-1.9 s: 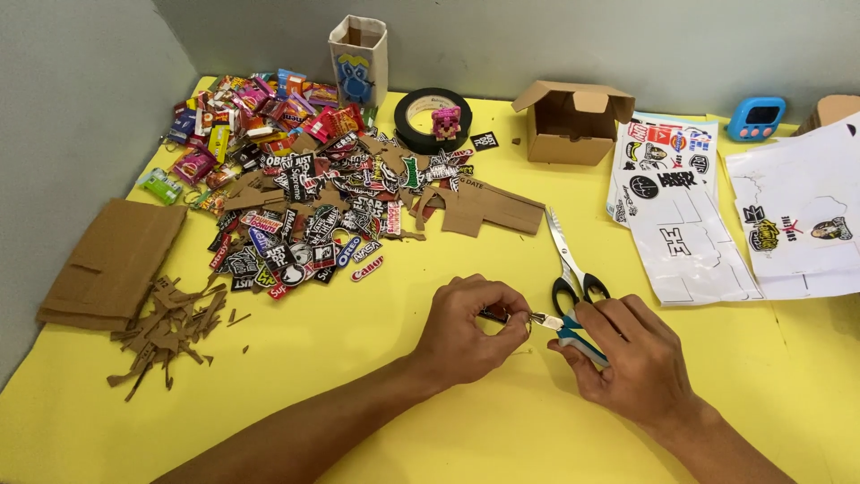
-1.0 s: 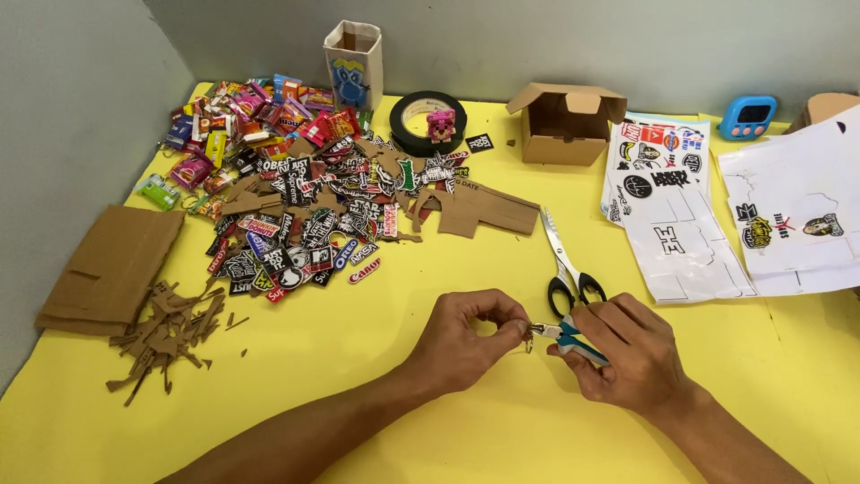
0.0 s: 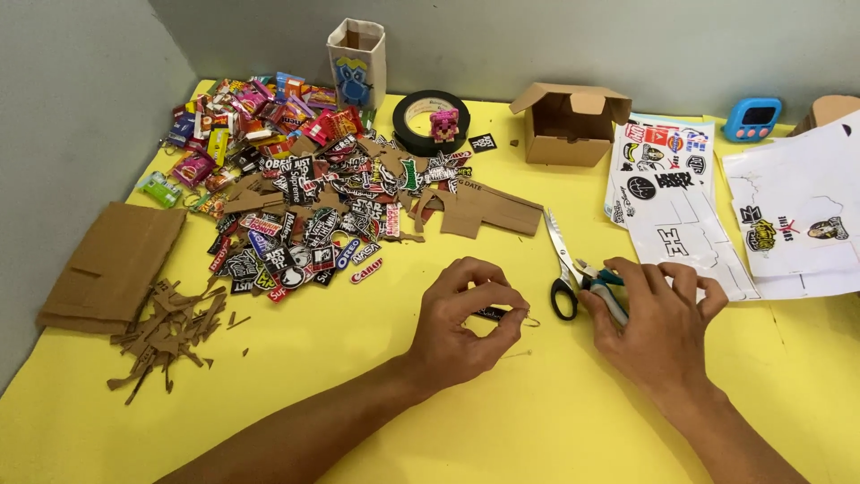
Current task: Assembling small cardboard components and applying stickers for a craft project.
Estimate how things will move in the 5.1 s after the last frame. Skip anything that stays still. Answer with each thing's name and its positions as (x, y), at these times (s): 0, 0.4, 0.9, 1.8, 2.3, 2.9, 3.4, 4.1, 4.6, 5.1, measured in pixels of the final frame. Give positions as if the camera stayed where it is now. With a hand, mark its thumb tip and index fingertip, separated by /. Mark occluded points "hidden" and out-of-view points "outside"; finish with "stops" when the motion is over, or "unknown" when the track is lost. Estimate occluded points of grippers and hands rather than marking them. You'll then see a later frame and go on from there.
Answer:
metal key ring with short chain: (531, 321) (546, 334) (552, 330) (553, 341) (557, 341) (556, 345) (550, 365) (539, 355) (558, 349) (552, 345)
left hand: (518, 310)/(521, 307) (538, 322)/(542, 318) (546, 327)/(550, 323) (542, 325)/(542, 322) (544, 337)/(549, 335) (548, 342)/(548, 337) (531, 330)/(551, 339) (525, 324)/(547, 340) (547, 349)/(548, 343) (544, 343)/(542, 339)
right hand: (589, 292)/(609, 269) (561, 338)/(552, 301) (556, 338)/(543, 327) (557, 339)/(559, 345) (565, 338)/(570, 341) (553, 343)/(562, 346) (566, 349)/(536, 344) (549, 353)/(547, 357) (563, 347)/(566, 350) (555, 344)/(562, 349)

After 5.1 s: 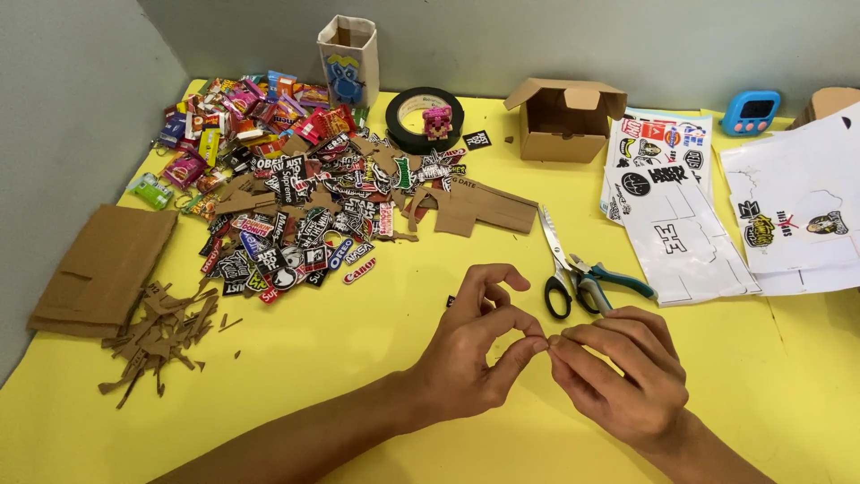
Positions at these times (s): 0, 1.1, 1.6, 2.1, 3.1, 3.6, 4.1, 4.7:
small black sticker-covered cardboard tag: (470, 309) (470, 309) (470, 309) (482, 314) (500, 329) (497, 329) stops
metal key ring with short chain: (548, 343) (541, 331) (541, 326) (543, 328) (534, 330) stops
left hand: (540, 340)/(538, 336) (528, 324)/(530, 329) (532, 323)/(530, 327) (497, 310)/(494, 282) (518, 329)/(519, 326) (518, 329)/(519, 328) (521, 332)/(517, 329) (523, 331)/(527, 324)
right hand: (552, 342)/(558, 346) (543, 344)/(547, 334) (546, 331)/(548, 329) (548, 326)/(548, 325) (541, 329)/(540, 330) (544, 330)/(542, 333) (543, 328)/(542, 329) (542, 329)/(541, 324)

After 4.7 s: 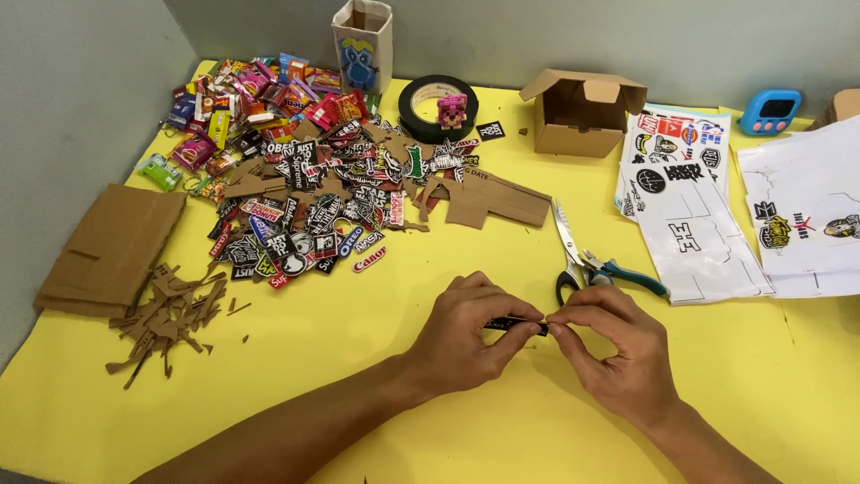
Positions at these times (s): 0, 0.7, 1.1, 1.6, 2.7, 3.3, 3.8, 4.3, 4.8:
small black sticker-covered cardboard tag: (515, 324) (518, 329) (523, 324) (516, 346) (514, 348) (512, 346) (514, 347) hidden hidden
metal key ring with short chain: (546, 323) (544, 330) (552, 331) (550, 339) (553, 342) (546, 342) stops
left hand: (536, 324)/(541, 317) (539, 327)/(535, 325) (543, 336)/(540, 307) (539, 334)/(532, 342) (538, 342)/(542, 343) (531, 330)/(526, 341) stops
right hand: (554, 323)/(554, 317) (551, 335)/(552, 328) (557, 332)/(559, 326) (555, 333)/(566, 338) (554, 338)/(567, 347) (555, 344)/(556, 342) (552, 348)/(557, 338) (559, 344)/(559, 338) (552, 338)/(559, 346)

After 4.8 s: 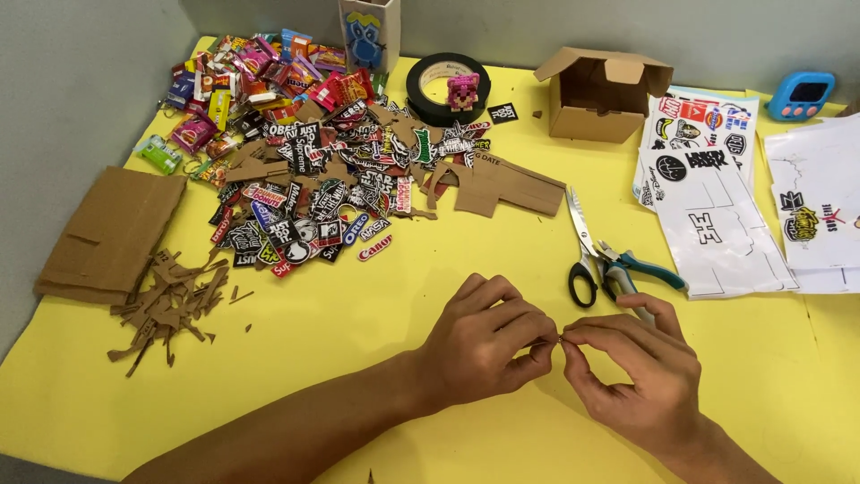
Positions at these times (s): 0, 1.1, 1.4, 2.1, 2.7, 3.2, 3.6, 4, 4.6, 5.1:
right hand: (566, 333)/(573, 341) (579, 341)/(573, 347) (580, 337)/(574, 346) (579, 330)/(578, 345) (583, 335)/(580, 351) (574, 324)/(575, 333) (568, 328)/(567, 315) (567, 334)/(562, 318) (566, 334)/(566, 328) (569, 340)/(579, 343)

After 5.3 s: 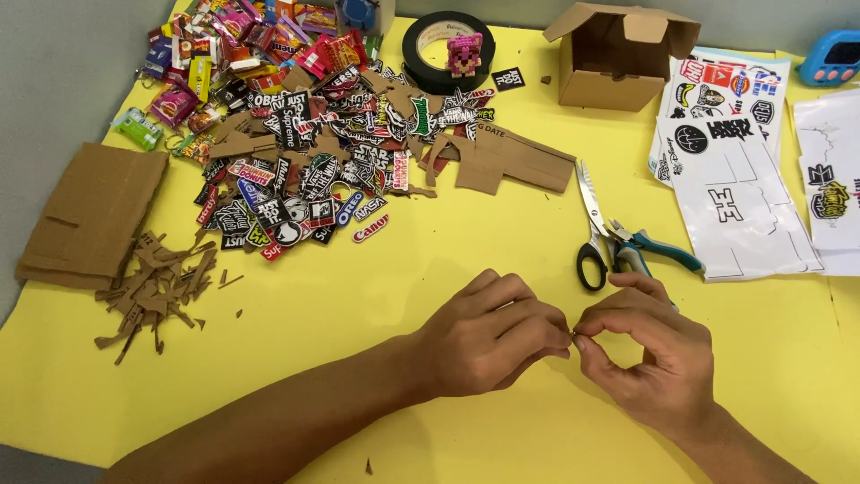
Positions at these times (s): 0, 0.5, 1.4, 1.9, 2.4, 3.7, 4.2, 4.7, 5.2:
metal key ring with short chain: (572, 335) (571, 347) (575, 357) (578, 360) (575, 348) (573, 352) (578, 351) (583, 352) (580, 366)
left hand: (565, 337)/(552, 337) (552, 347)/(558, 354) (557, 355)/(564, 355) (557, 366)/(565, 366) (562, 360)/(568, 363) (541, 332)/(563, 351) (549, 342)/(564, 351) (557, 354)/(571, 360) (572, 357)/(572, 360)
right hand: (578, 331)/(591, 340) (577, 338)/(580, 349) (585, 355)/(589, 358) (578, 359)/(585, 362) (576, 355)/(587, 358) (574, 352)/(585, 351) (574, 354)/(587, 357) (577, 358)/(593, 353) (570, 365)/(601, 344)

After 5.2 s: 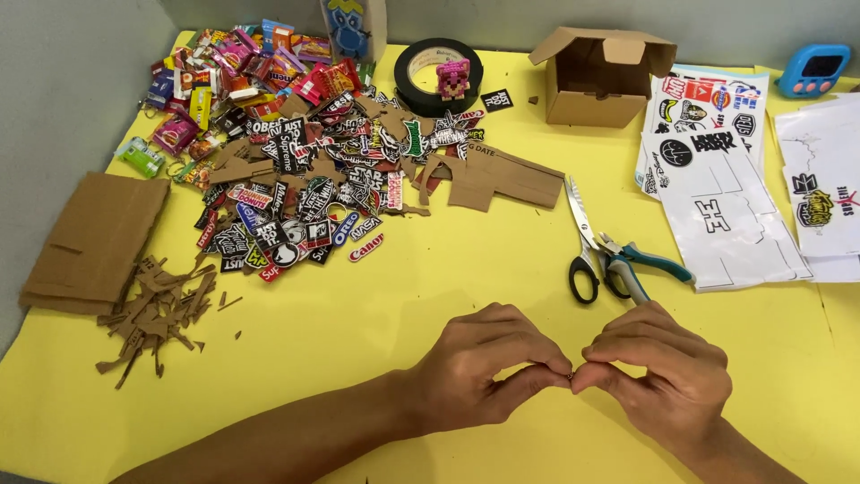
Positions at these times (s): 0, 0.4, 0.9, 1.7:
left hand: (564, 367)/(563, 370) (560, 361)/(557, 361) (566, 367)/(557, 361) (548, 380)/(549, 387)
right hand: (563, 375)/(593, 354) (572, 368)/(579, 352) (574, 363)/(576, 358) (591, 286)/(623, 249)

